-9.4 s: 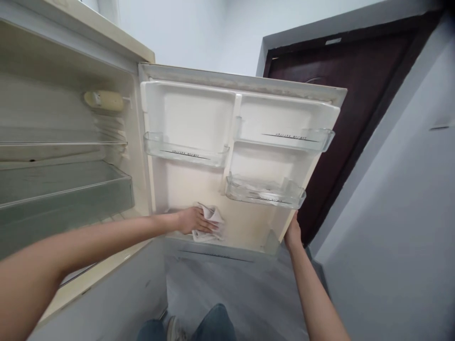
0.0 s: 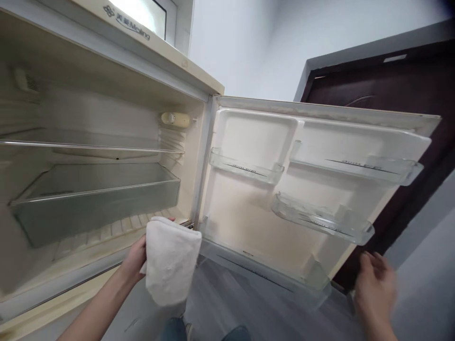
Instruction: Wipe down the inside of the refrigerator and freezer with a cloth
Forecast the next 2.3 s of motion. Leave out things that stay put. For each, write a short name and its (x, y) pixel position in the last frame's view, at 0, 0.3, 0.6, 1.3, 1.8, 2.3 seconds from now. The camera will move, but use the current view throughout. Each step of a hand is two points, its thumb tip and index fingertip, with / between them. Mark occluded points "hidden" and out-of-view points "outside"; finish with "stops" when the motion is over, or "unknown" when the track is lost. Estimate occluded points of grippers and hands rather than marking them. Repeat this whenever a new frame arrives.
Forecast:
white cleaning cloth: (171, 260) (223, 280) (248, 306) outside outside outside
left hand: (163, 230)/(172, 220) (212, 233)/(225, 225) (243, 251)/(254, 247) (318, 280)/(309, 290) (313, 303)/(297, 288) outside/(336, 339)
right hand: (361, 254)/(368, 247) (287, 290)/(282, 268) (279, 295)/(275, 291) (358, 312)/(352, 312) (373, 331)/(366, 337) outside

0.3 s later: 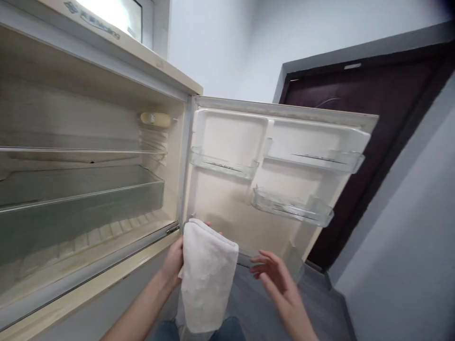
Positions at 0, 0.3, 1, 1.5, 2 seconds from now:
white cleaning cloth: (208, 275) (231, 295) (317, 319) (341, 332) outside
left hand: (196, 231)/(209, 222) (226, 245)/(237, 240) (292, 263)/(285, 273) (290, 284)/(277, 274) (315, 317)/(309, 313)
right hand: (265, 275)/(262, 256) (257, 280)/(255, 278) (324, 285)/(321, 287) (335, 300)/(331, 306) (355, 305)/(351, 312)

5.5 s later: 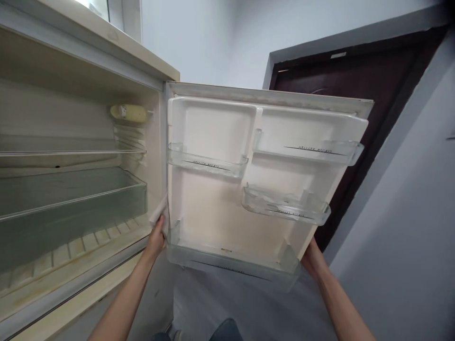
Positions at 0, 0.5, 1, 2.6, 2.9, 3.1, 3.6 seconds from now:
white cleaning cloth: (159, 216) (171, 251) hidden (382, 125) (366, 167) (337, 201) (313, 236)
upper refrigerator door: (247, 185) (239, 173) (219, 169) (249, 185) stops
left hand: (163, 215)/(167, 210) (167, 247)/(173, 235) unknown
right hand: (305, 228)/(291, 226) (308, 228)/(291, 225) (310, 229)/(291, 226) (407, 118)/(366, 112) (413, 165)/(355, 149) (370, 204)/(330, 187) (337, 236)/(307, 218)

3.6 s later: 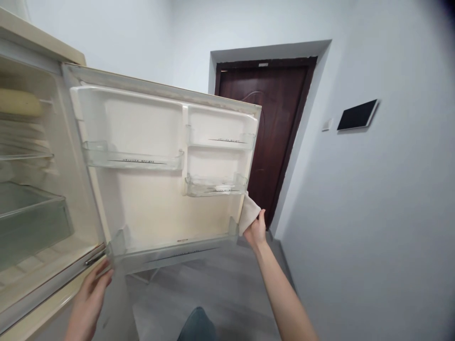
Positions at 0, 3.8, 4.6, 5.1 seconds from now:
white cleaning cloth: (248, 213) (236, 332) outside outside
upper refrigerator door: (171, 172) (175, 201) hidden hidden
right hand: (262, 209)/(243, 201) outside outside outside

